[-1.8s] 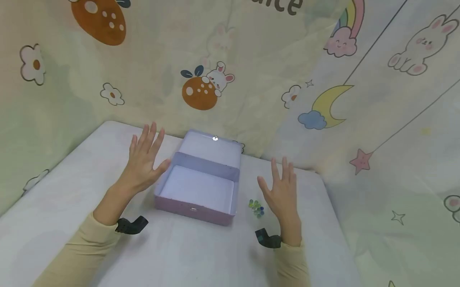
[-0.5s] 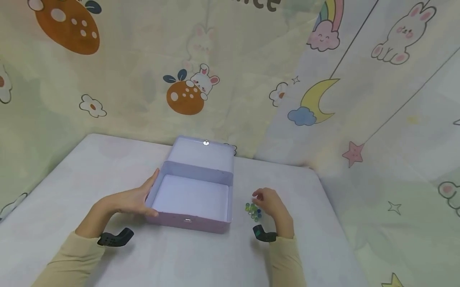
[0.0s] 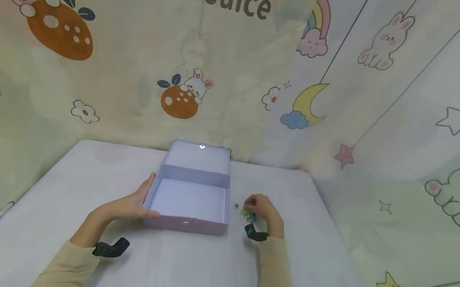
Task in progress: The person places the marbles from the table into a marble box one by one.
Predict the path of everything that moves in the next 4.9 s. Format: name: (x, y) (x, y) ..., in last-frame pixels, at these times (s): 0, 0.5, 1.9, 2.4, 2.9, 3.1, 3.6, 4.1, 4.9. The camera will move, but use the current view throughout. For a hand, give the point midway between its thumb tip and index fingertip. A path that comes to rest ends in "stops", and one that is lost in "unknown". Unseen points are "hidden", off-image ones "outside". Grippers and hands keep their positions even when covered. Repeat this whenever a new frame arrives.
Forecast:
teal glass marble: (245, 207) (243, 208) (242, 198) (238, 190) (232, 187) (228, 186) (212, 187) (206, 195) (190, 201)
right hand: (246, 208) (245, 209) (243, 202) (239, 193) (232, 190) (228, 189) (214, 191) (209, 199) (240, 192)

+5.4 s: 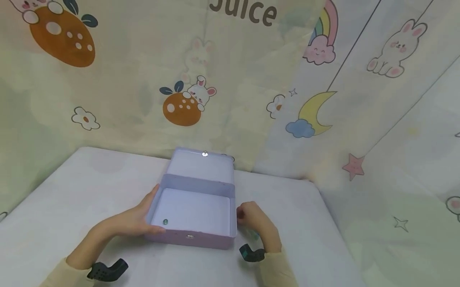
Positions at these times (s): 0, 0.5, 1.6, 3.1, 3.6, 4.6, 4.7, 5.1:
green glass marble: hidden hidden (239, 206) (185, 208) stops
right hand: (236, 221) (234, 221) (244, 210) (208, 205) (254, 211) (260, 229) (261, 229) (265, 226)

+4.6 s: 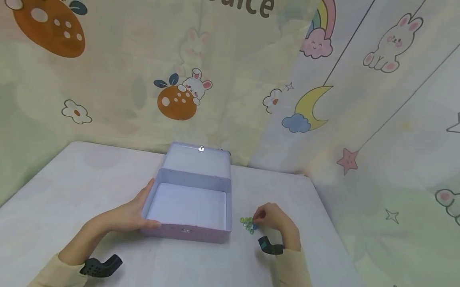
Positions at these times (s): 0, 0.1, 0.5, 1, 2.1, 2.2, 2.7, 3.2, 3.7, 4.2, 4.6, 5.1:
dark blue glass marble: (254, 221) (254, 220) (259, 217) (255, 209) (242, 191) (241, 190) (228, 179) (213, 179) (211, 184) (206, 188) (206, 193) (204, 194)
right hand: (256, 224) (257, 224) (261, 221) (257, 211) (244, 195) (242, 192) (231, 184) (214, 187) (212, 192) (208, 198) (208, 203) (209, 205)

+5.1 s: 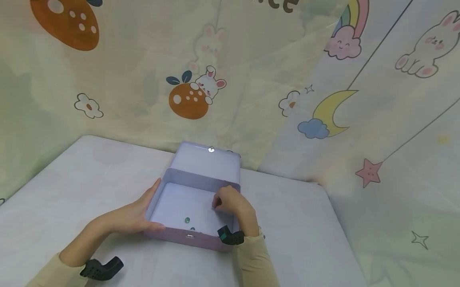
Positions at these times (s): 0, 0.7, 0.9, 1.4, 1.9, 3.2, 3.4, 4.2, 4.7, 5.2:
yellow-green glass marble: hidden hidden hidden hidden (261, 227) (259, 218) (259, 213) (257, 212) (255, 209) (252, 202)
right hand: (217, 210) (213, 208) (212, 203) (247, 195) (263, 214) (261, 223) (261, 217) (258, 214) (257, 212) (254, 206)

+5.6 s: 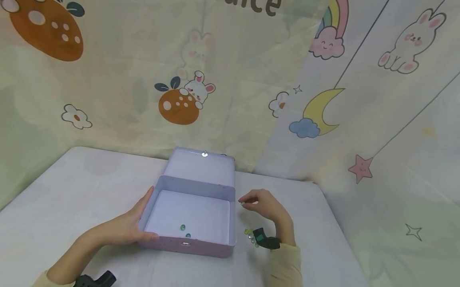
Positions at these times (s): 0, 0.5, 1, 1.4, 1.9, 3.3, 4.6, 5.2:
yellow-green glass marble: (240, 202) (235, 197) (222, 198) (213, 197) (208, 201) (198, 215) hidden hidden
right hand: (244, 205) (237, 200) (224, 202) (214, 200) (210, 204) (209, 206) (266, 236) (264, 237)

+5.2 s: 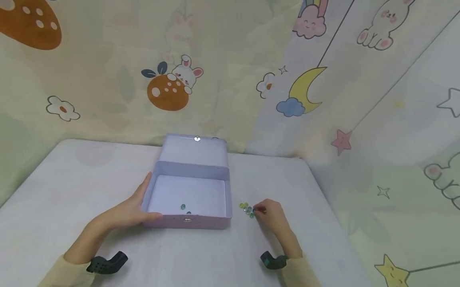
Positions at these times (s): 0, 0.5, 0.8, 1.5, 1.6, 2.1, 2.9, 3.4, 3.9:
light blue glass marble: (254, 209) (252, 203) (251, 196) (250, 195) (249, 196) (238, 186) (212, 178) (200, 185) (202, 196)
right hand: (257, 213) (254, 204) (253, 199) (252, 196) (251, 197) (240, 188) (212, 180) (202, 188) (204, 198)

